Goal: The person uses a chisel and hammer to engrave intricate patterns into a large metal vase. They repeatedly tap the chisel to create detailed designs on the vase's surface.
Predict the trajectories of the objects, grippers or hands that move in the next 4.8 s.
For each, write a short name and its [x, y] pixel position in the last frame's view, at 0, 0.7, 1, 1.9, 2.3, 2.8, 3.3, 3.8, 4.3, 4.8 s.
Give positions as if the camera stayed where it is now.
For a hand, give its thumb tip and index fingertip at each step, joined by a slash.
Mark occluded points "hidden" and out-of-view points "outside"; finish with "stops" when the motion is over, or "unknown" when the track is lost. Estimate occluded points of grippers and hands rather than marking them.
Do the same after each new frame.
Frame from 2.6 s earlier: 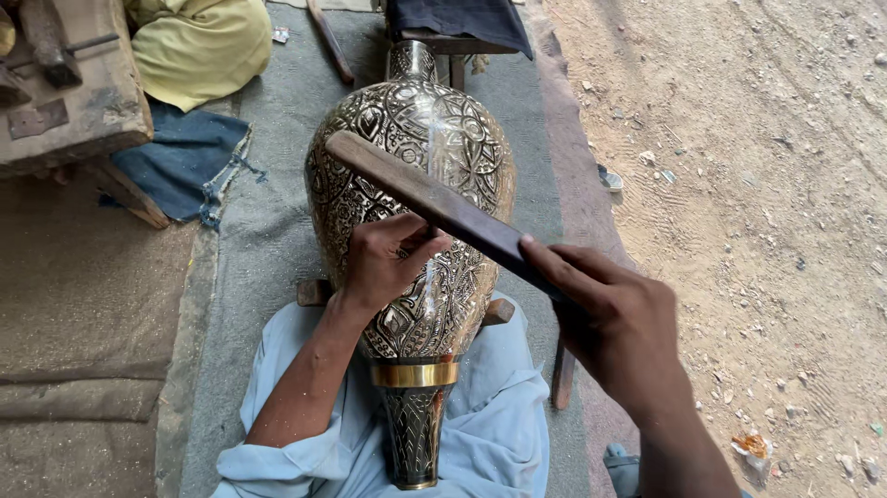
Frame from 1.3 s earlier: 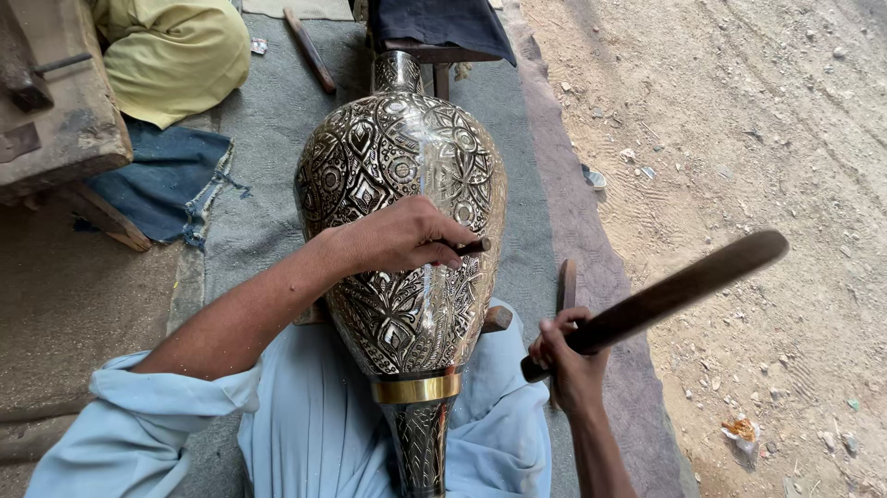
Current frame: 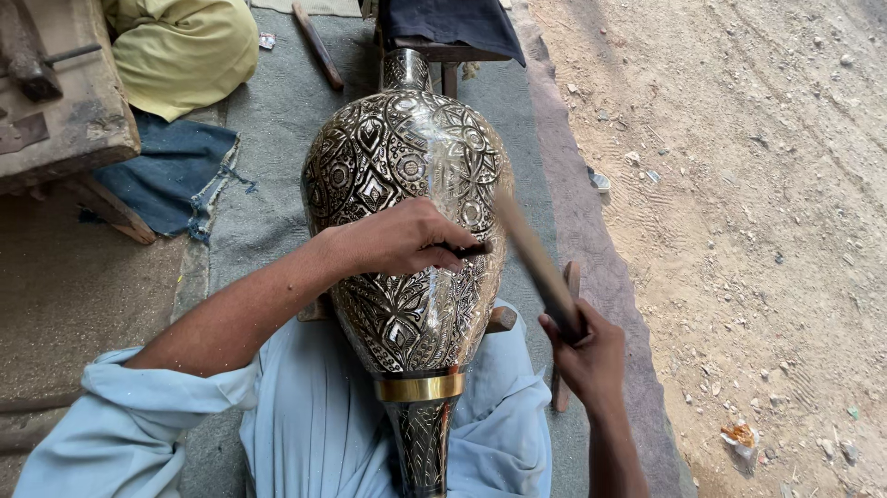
small metal chisel: [470, 250] [466, 256] [459, 252] [450, 253] [449, 253] [440, 254] [433, 260] [433, 252] [427, 249] [427, 262]
flat wooden mallet stick: [541, 270] [534, 288] [585, 277] [532, 253] [539, 243] [538, 259] [605, 210] [492, 242] [515, 244] [611, 209]
left hand: [459, 270]/[472, 259] [456, 274]/[478, 257] [453, 272]/[468, 259] [446, 275]/[461, 259] [447, 275]/[454, 261] [441, 275]/[451, 256] [435, 281]/[447, 260] [432, 276]/[440, 260] [426, 272]/[434, 250] [425, 280]/[433, 257]
right hand: [536, 321]/[547, 317] [544, 322]/[551, 308] [543, 313]/[549, 299] [547, 299]/[557, 291] [540, 295]/[544, 283] [545, 311]/[546, 280] [523, 280]/[534, 272] [523, 289]/[532, 282] [545, 295]/[543, 269] [541, 279]/[545, 265]

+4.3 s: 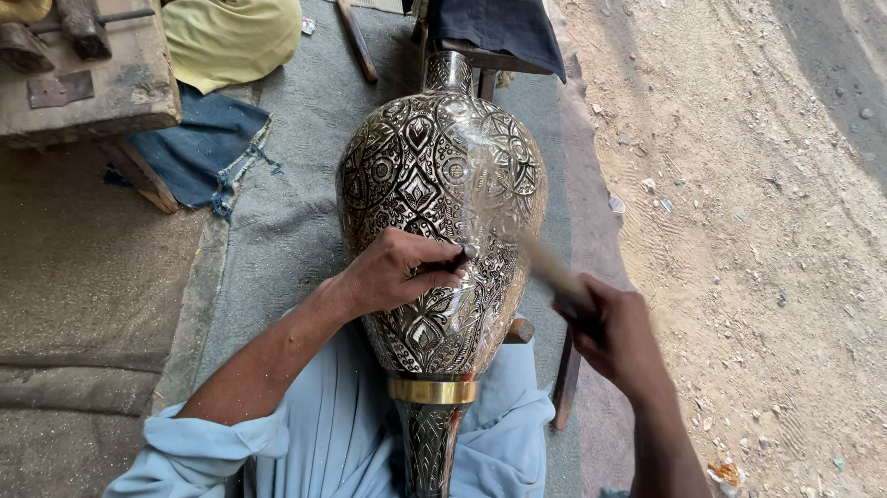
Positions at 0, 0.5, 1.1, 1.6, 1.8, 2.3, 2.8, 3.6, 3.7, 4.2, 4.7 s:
small metal chisel: [460, 257] [460, 270] [444, 265] [450, 264] [445, 265] [449, 266] [442, 271] [434, 269] [432, 278] stops
flat wooden mallet stick: [543, 263] [645, 242] [614, 266] [549, 247] [589, 260] [564, 257] [516, 272] [494, 251] [513, 285] [577, 235] [526, 290]
left hand: [457, 279]/[468, 259] [455, 288]/[466, 266] [457, 289]/[455, 274] [455, 289]/[459, 271] [450, 289]/[456, 266] [454, 288]/[456, 269] [447, 296]/[449, 277] [443, 294]/[439, 279] [441, 295]/[442, 280] [438, 297]/[435, 280] [440, 303]/[433, 288]
right hand: [568, 317]/[568, 291] [566, 301]/[572, 287] [567, 303]/[577, 308] [554, 297]/[569, 285] [561, 313]/[567, 286] [556, 293]/[558, 281] [573, 313]/[574, 298] [562, 308]/[553, 287] [570, 306]/[560, 290] [572, 299]/[566, 277] [593, 312]/[580, 294]

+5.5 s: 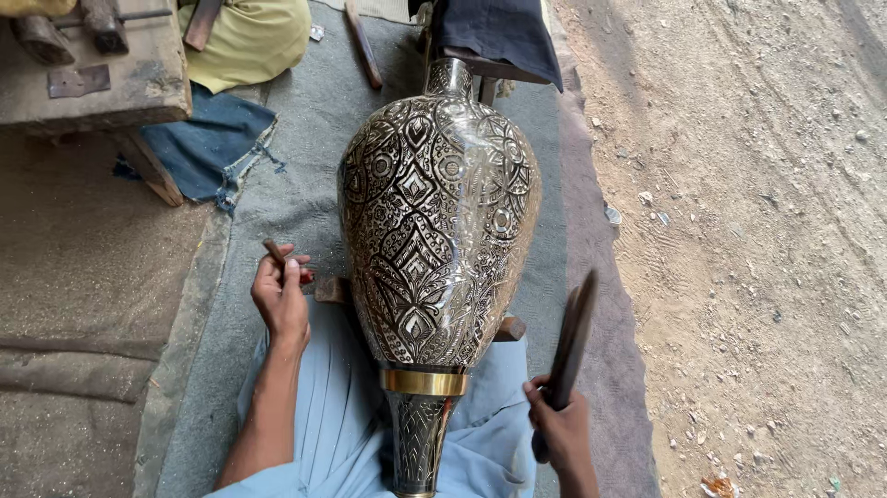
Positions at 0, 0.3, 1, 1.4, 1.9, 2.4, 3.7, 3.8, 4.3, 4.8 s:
large engraved metal vase: [438, 232] [438, 232] [428, 232] [439, 221] [451, 201] [445, 249] stops
small metal chisel: [280, 257] [307, 258] [325, 254] [330, 243] [338, 222] [244, 356] [482, 322] [484, 322] [491, 339] [484, 336]
flat wooden mallet stick: [570, 353] [575, 348] [564, 288] [564, 288] [564, 288] [578, 334] [598, 415] [600, 425] [588, 388] [533, 363]
left hand: [295, 260]/[293, 248] [319, 247]/[329, 248] [324, 239]/[356, 247] [334, 234]/[351, 242] [337, 217]/[349, 223] [269, 356]/[258, 340] [474, 342]/[489, 321] [478, 341]/[493, 322] [470, 353]/[495, 337] [471, 353]/[498, 336]
right hand: [526, 388]/[530, 389] [541, 366]/[560, 360] [545, 205]/[527, 207] [550, 209]/[517, 202] [550, 213]/[528, 203] [532, 409]/[550, 401] [567, 424]/[576, 424] [561, 423]/[580, 415] [546, 393]/[560, 389] [543, 397]/[556, 395]

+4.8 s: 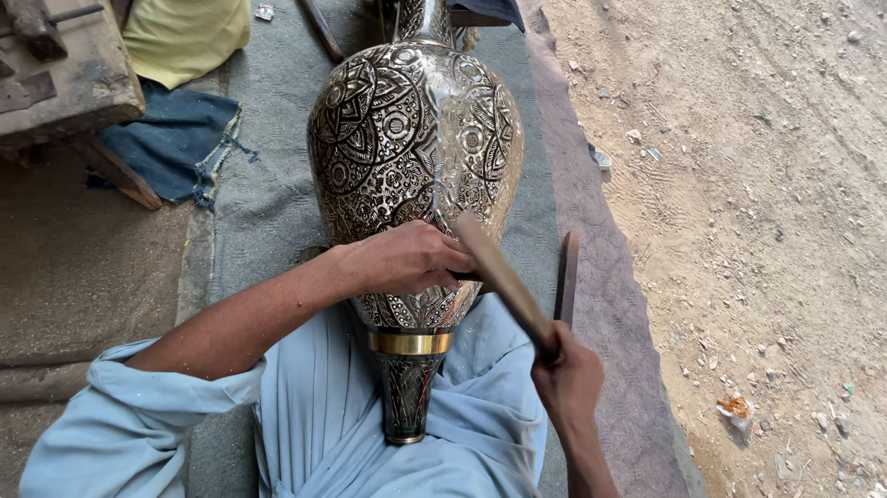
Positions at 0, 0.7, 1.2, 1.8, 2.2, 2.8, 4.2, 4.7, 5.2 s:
small metal chisel: [466, 275] [462, 276] [461, 279] [447, 279] [440, 282] [429, 283] hidden [360, 250] [401, 277]
flat wooden mallet stick: [510, 288] [551, 295] [506, 282] [522, 287] [526, 283] [552, 294] [454, 286] [494, 271] [479, 248]
left hand: [455, 292]/[479, 273] [453, 293]/[473, 273] [452, 294]/[463, 278] [443, 294]/[459, 272] [438, 296]/[453, 275] [430, 295]/[438, 277] [422, 303]/[427, 283] [380, 256]/[378, 252] [420, 273]/[410, 257]
right hand: [533, 332]/[546, 329] [534, 333]/[546, 323] [541, 336]/[543, 319] [547, 334]/[551, 313] [554, 335]/[551, 309] [558, 340]/[553, 309] [548, 319]/[539, 280] [535, 318]/[539, 307] [548, 285]/[541, 253]

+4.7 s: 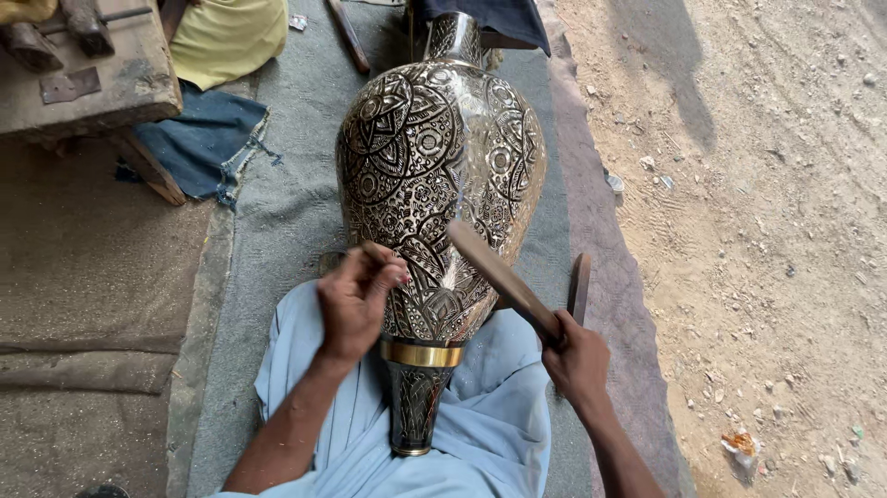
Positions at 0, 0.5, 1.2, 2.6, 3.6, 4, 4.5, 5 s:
small metal chisel: [377, 256] [415, 285] [404, 306] hidden hidden hidden [447, 289] [434, 286]
flat wooden mallet stick: [507, 284] [493, 258] [457, 282] [486, 277] [505, 303] [503, 302] [596, 309] [590, 305]
left hand: [396, 263]/[394, 259] [434, 282]/[425, 265] [429, 290]/[423, 277] [442, 288]/[439, 278] [444, 294]/[439, 281] [447, 293]/[446, 285] [453, 297]/[449, 283] [454, 294]/[448, 284]
right hand: [543, 332]/[548, 322] [559, 301]/[554, 268] [562, 303]/[549, 272] [588, 309]/[575, 291] [597, 334]/[584, 304] [590, 326]/[581, 298] [584, 334]/[578, 301] [577, 339]/[581, 305]

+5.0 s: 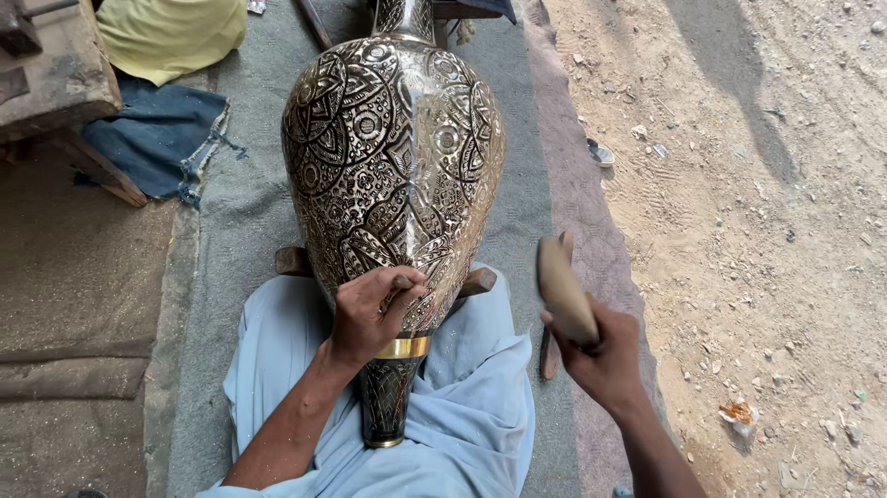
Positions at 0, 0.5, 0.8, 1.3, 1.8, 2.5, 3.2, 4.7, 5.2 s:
small metal chisel: [402, 284] [413, 285] hidden hidden hidden [428, 290] [427, 293] [308, 227] [321, 230]
flat wooden mallet stick: [567, 295] [639, 286] [457, 283] [470, 281] [484, 288] [547, 296] [525, 323] [507, 269] [416, 177]
left hand: [424, 290]/[416, 281] [428, 289]/[421, 274] [422, 293]/[419, 279] [429, 294]/[420, 282] [437, 299]/[429, 287] [435, 294]/[435, 275] [430, 298]/[427, 288] [331, 227]/[320, 224] [333, 227]/[329, 221]
right hand: [555, 330]/[557, 295] [547, 315]/[567, 314] [540, 315]/[532, 287] [535, 325]/[528, 290] [549, 344]/[545, 310] [552, 328]/[559, 312] [548, 349]/[542, 313] [489, 321]/[507, 323] [459, 164]/[467, 175]

